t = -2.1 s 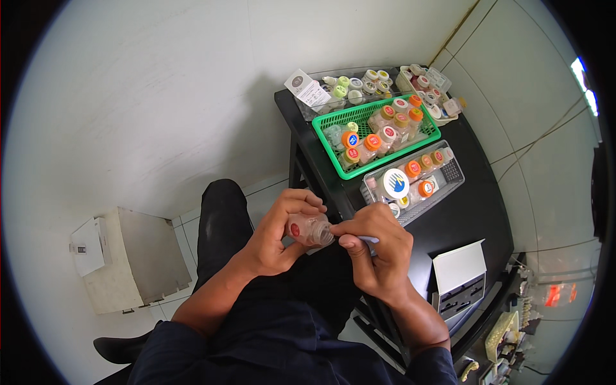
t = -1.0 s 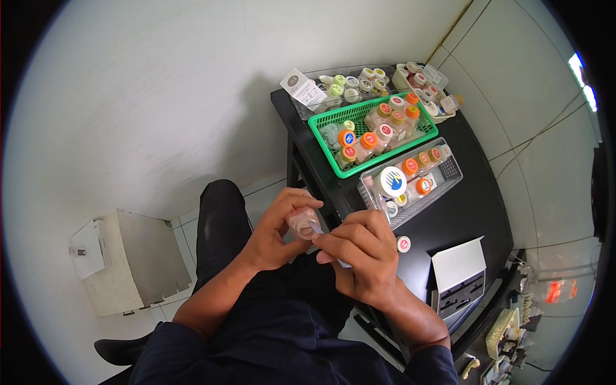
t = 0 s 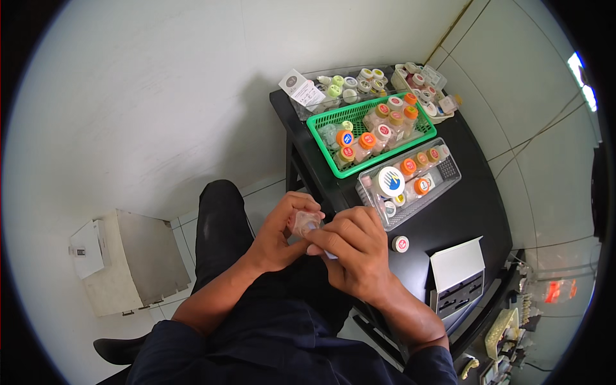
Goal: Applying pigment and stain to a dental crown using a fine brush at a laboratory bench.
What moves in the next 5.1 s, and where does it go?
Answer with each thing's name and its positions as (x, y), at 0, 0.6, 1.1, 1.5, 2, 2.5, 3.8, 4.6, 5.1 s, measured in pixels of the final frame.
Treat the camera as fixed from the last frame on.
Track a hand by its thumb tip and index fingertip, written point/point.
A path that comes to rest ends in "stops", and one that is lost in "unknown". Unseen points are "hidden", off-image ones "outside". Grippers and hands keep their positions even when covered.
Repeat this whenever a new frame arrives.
small clear jar with pink powder: (305, 223) (305, 226) (305, 228) (299, 231) (299, 233) (300, 228) (298, 222) (319, 236) (327, 259)
white screw cap with red label: (400, 244) (400, 244) (400, 244) (400, 244) (400, 244) (400, 244) hidden (393, 254) (350, 266)
fine brush with lavender handle: (324, 247) (326, 255) (332, 246) (324, 259) (320, 264) (318, 257) (355, 228) (407, 258) (380, 283)
left hand: (321, 247)/(316, 209) (322, 245)/(319, 204) (326, 250)/(317, 212) (323, 246)/(305, 215) (316, 240)/(312, 218) (317, 240)/(312, 213) (314, 237)/(307, 211) (328, 256)/(317, 219) (333, 284)/(342, 244)
right hand: (315, 253)/(311, 240) (315, 258)/(308, 245) (319, 253)/(318, 235) (316, 261)/(311, 246) (308, 277)/(308, 255) (308, 262)/(306, 245) (354, 228)/(342, 212) (389, 262)/(394, 243) (355, 280)/(349, 259)

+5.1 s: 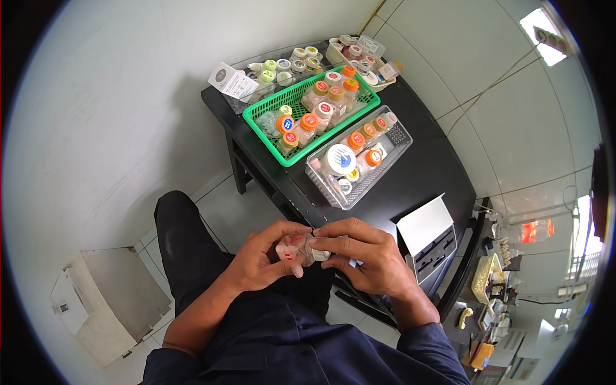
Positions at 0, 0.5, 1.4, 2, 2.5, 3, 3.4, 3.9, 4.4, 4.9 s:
small clear jar with pink powder: (294, 249) (295, 254) (291, 259) (337, 211) (389, 139) stops
white screw cap with red label: (319, 251) (319, 253) (316, 259) (363, 209) (402, 132) stops
fine brush with lavender handle: (353, 262) (350, 262) (355, 253) (395, 220) (438, 150) (410, 173) (374, 202) (303, 252) (277, 250) (288, 221)
clear bottle with orange flip cap and blue label: (276, 124) (276, 124) (276, 124) (276, 124) (276, 124) (277, 113) (291, 163) (255, 194) (203, 217) (224, 226)
left hand: (307, 272)/(305, 229) (312, 287)/(305, 231) (293, 285)/(302, 240) (285, 258)/(293, 208) (264, 135)/(259, 115) (279, 123)/(278, 103) (256, 143)/(288, 130) (264, 193)/(263, 163) (204, 206)/(216, 200) (214, 206)/(236, 211)
right hand: (327, 263)/(315, 246) (318, 274)/(316, 237) (329, 273)/(315, 245) (368, 223)/(369, 194) (394, 138)/(402, 125) (386, 139)/(404, 115) (303, 199)/(315, 151) (276, 236)/(279, 222) (279, 236)/(261, 228) (292, 223)/(276, 221)

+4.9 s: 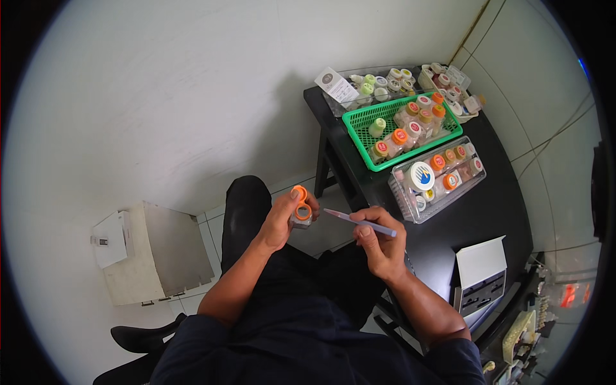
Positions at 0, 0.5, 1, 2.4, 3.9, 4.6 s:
fine brush with lavender handle: (361, 222) (373, 222) (353, 234) (339, 246) (349, 244) (345, 246)
clear bottle with orange flip cap and blue label: (301, 213) (311, 203) (319, 212) (321, 215) (321, 219) (325, 221)
left hand: (296, 194)/(313, 205) (316, 221)/(322, 196) (329, 231)/(327, 198) (333, 225)/(320, 202) (329, 230)/(329, 203) (334, 234)/(334, 210)
right hand: (365, 223)/(350, 221) (390, 227)/(372, 218) (345, 235)/(341, 223) (343, 251)/(329, 233) (342, 244)/(337, 233) (343, 248)/(334, 233)

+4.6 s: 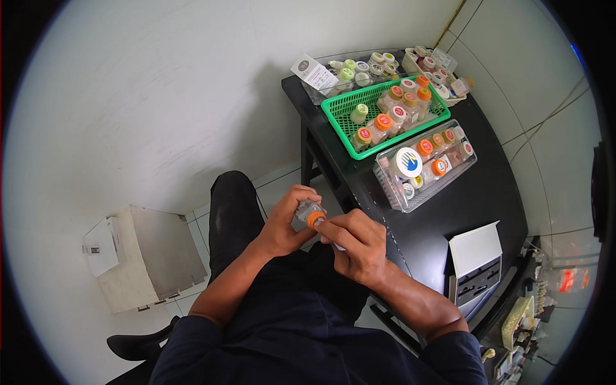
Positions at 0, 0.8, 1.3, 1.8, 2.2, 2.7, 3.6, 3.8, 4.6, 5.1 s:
fine brush with lavender handle: (332, 240) (354, 214) (358, 207) (359, 209) (361, 211) (363, 205) (364, 208) (364, 207) (356, 210) (362, 209)
clear bottle with orange flip cap and blue label: (310, 214) (315, 207) (315, 207) (314, 207) (316, 208) (319, 208) (318, 206) (320, 205) (313, 202) (315, 199)
left hand: (321, 226)/(319, 201) (329, 226)/(314, 191) (323, 223)/(320, 189) (320, 224)/(320, 189) (323, 229)/(322, 191) (326, 229)/(324, 192) (324, 225)/(324, 188) (324, 223)/(323, 186) (307, 214)/(309, 184) (312, 212)/(313, 173)
right hand: (330, 241)/(319, 227) (340, 220)/(337, 211) (352, 206)/(344, 203) (353, 205)/(344, 203) (355, 208)/(345, 208) (359, 201)/(346, 200) (353, 206)/(344, 205) (358, 205)/(348, 203) (348, 209)/(339, 205) (351, 207)/(343, 203)

